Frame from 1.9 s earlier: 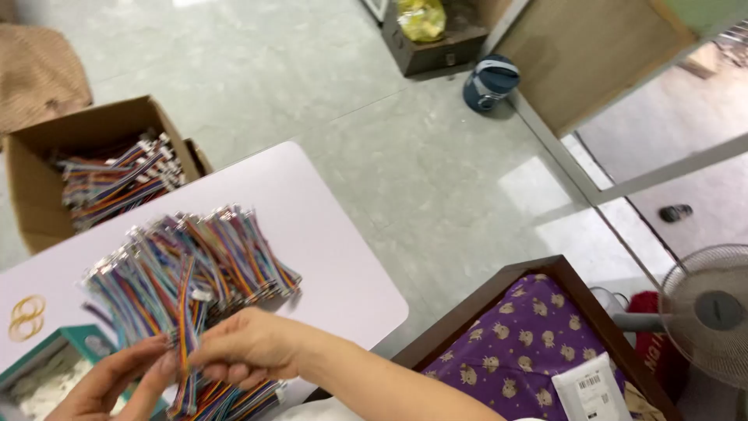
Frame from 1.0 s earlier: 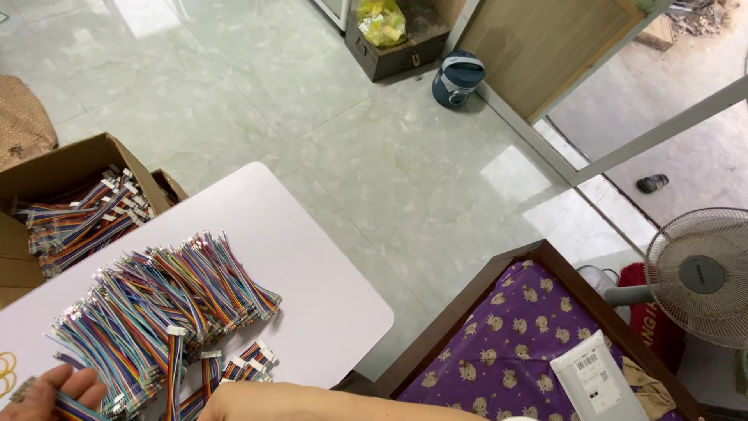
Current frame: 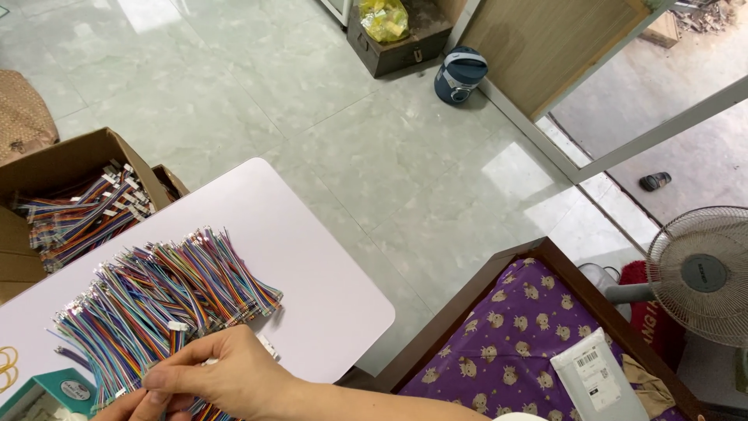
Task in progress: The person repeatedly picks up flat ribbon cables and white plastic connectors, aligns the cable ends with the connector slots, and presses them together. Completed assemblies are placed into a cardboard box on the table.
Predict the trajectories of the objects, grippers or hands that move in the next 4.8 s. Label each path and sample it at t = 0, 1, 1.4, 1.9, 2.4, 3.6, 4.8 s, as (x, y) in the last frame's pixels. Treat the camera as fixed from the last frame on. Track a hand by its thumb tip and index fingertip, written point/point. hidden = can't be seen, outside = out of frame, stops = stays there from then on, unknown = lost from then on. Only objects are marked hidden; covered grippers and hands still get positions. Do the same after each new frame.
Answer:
handful of white plastic connectors: hidden hidden hidden (243, 393) (259, 411) (264, 411) (244, 398)
white plastic connector: hidden hidden hidden hidden (224, 395) (214, 420) outside
left hand: (159, 389)/(172, 387) (208, 390)/(226, 383) (183, 407)/(201, 396) (181, 417)/(200, 400) outside outside outside
right hand: (158, 380)/(156, 385) (215, 352)/(206, 381) (196, 364)/(183, 393) (219, 358)/(199, 356) (223, 392)/(203, 380) (224, 413)/(220, 416) outside

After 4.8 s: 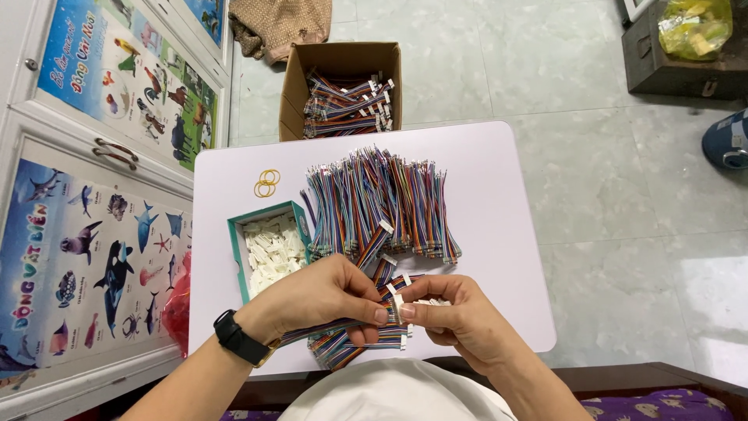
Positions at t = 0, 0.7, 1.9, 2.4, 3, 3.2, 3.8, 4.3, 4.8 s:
multicolored ribbon cable: (327, 327) (338, 327) (349, 316) (352, 311) (372, 291) (367, 303) (357, 315) (350, 317) (363, 312)
handful of white plastic connectors: (434, 305) (432, 302) (429, 292) (427, 292) (427, 289) (427, 288) (429, 289) (428, 296) hidden
white plastic connector: (397, 306) (401, 300) (401, 292) (398, 291) (397, 285) (399, 285) (400, 288) (393, 290) (415, 289)
left hand: (383, 320)/(382, 327) (386, 308)/(390, 323) (376, 287)/(381, 292) (383, 290)/(381, 302) (380, 298)/(376, 302) (388, 291)/(388, 298) (375, 290)/(374, 298) (377, 296)/(373, 307) (356, 268)/(346, 273)
right hand: (406, 314)/(401, 305) (405, 311)/(401, 301) (403, 298)/(399, 292) (402, 298)/(397, 293) (401, 296)/(401, 287) (402, 294)/(399, 285) (407, 296)/(398, 286) (401, 305)/(399, 298) (419, 291)/(417, 286)

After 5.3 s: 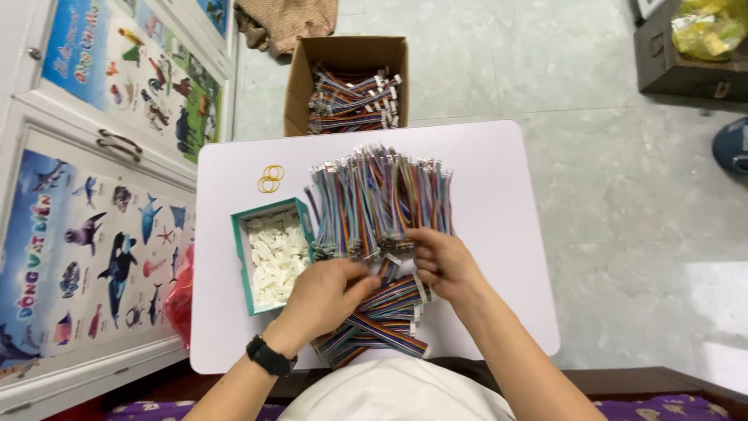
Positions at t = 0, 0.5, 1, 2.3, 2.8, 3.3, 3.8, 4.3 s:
multicolored ribbon cable: (394, 210) (394, 220) (375, 252) (371, 310) (367, 311) (361, 307) (353, 327) (337, 327)
handful of white plastic connectors: hidden hidden hidden hidden hidden (438, 289) (438, 316) (435, 299)
white plastic connector: hidden hidden hidden hidden hidden (424, 272) (408, 291) (404, 307)
left hand: (374, 283)/(365, 288) (397, 266)/(405, 255) (371, 222)/(384, 224) (399, 282)/(400, 289) (395, 277)/(405, 283) (393, 273)/(404, 274) (392, 300)/(402, 302) (380, 313)/(392, 314)
right hand: (413, 232)/(424, 242) (405, 274)/(390, 277) (393, 308)/(385, 315) (416, 249)/(392, 263) (406, 255)/(388, 260) (444, 255)/(398, 240) (416, 305)/(396, 288) (414, 315)/(412, 303)

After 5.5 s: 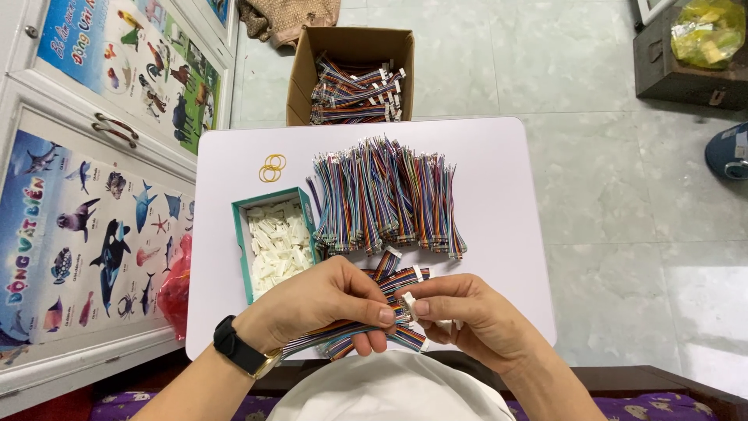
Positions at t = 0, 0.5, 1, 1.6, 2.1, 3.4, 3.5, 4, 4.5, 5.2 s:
multicolored ribbon cable: (339, 330) (338, 325) (344, 327) (345, 326) (381, 309) (360, 316) (360, 316) (385, 288) hidden hidden
multicolored ribbon cable: hidden hidden hidden hidden hidden hidden hidden hidden (417, 212) (406, 230)
handful of white plastic connectors: (444, 324) (447, 312) (449, 301) (448, 295) (447, 299) (448, 298) (448, 298) hidden hidden hidden
white plastic connector: (409, 304) (406, 302) (406, 303) (406, 294) (405, 298) (408, 294) (408, 294) (430, 282) hidden hidden
left hand: (389, 320)/(390, 329) (388, 317)/(386, 326) (389, 319)/(389, 327) (396, 305)/(392, 316) (389, 309)/(377, 330) (385, 287)/(385, 295) (383, 287)/(383, 294) (382, 292)/(387, 277) (400, 251)/(402, 263) (417, 255)/(422, 261)
right hand: (419, 307)/(405, 299) (415, 306)/(405, 297) (415, 312)/(409, 302) (411, 304)/(407, 289) (405, 310)/(400, 301) (413, 305)/(408, 293) (411, 305)/(408, 296) (432, 271)/(433, 281) (417, 238)/(421, 239) (411, 290)/(414, 303)

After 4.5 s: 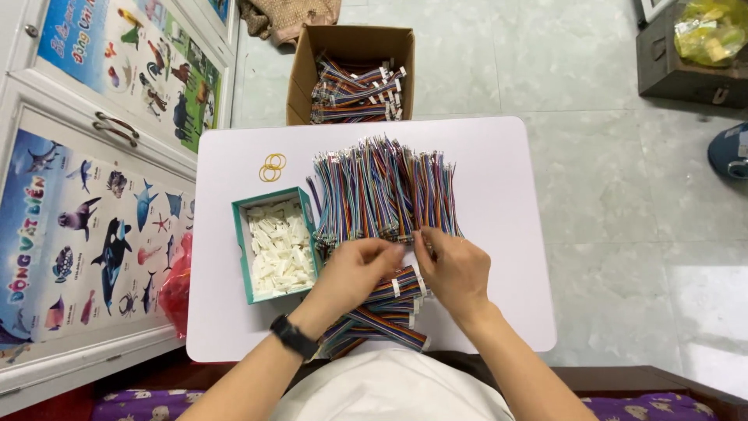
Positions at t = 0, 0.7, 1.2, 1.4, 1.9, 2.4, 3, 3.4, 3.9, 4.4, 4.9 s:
multicolored ribbon cable: (417, 210) (407, 228) (384, 311) (380, 311) (374, 318) (372, 318) (365, 315) (368, 308) (350, 325) (352, 328) (346, 327)
handful of white plastic connectors: hidden hidden hidden hidden hidden hidden hidden hidden (434, 305) (435, 314) (442, 329)
white plastic connector: hidden hidden hidden hidden hidden hidden hidden hidden (415, 271) (407, 287) (413, 302)
left hand: (401, 249)/(403, 261) (417, 252)/(422, 259) (423, 267)/(427, 272) (419, 273)/(413, 284) (414, 279)/(420, 280) (411, 274)/(406, 285) (408, 276)/(410, 280) (399, 264)/(408, 271) (393, 295)/(404, 300) (394, 302)/(403, 303) (400, 308)/(409, 308)
right hand: (417, 236)/(422, 237) (412, 287)/(415, 300) (447, 240)/(424, 248) (427, 240)/(410, 250) (429, 242)/(422, 261) (433, 242)/(402, 257) (437, 242)/(426, 288) (415, 250)/(402, 255) (418, 274)/(407, 249) (415, 281)/(411, 265) (415, 310)/(397, 294)

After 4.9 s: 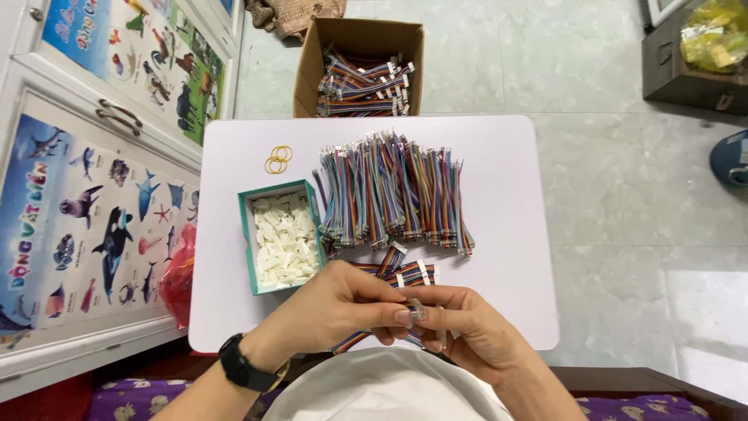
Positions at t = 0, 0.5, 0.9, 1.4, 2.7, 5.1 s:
multicolored ribbon cable: (348, 336) (333, 326) (333, 326) (337, 327) (381, 300) hidden
white plastic connector: (416, 309) (414, 310) (415, 309) (411, 303) (416, 290) hidden
left hand: (404, 317)/(413, 317) (394, 320)/(392, 330) (396, 321)/(394, 331) (398, 323)/(392, 331) (403, 303)/(394, 325) (371, 262)/(346, 236)
right hand: (418, 317)/(399, 300) (423, 308)/(411, 300) (424, 310)/(413, 299) (420, 303)/(410, 295) (419, 298)/(417, 291) unknown

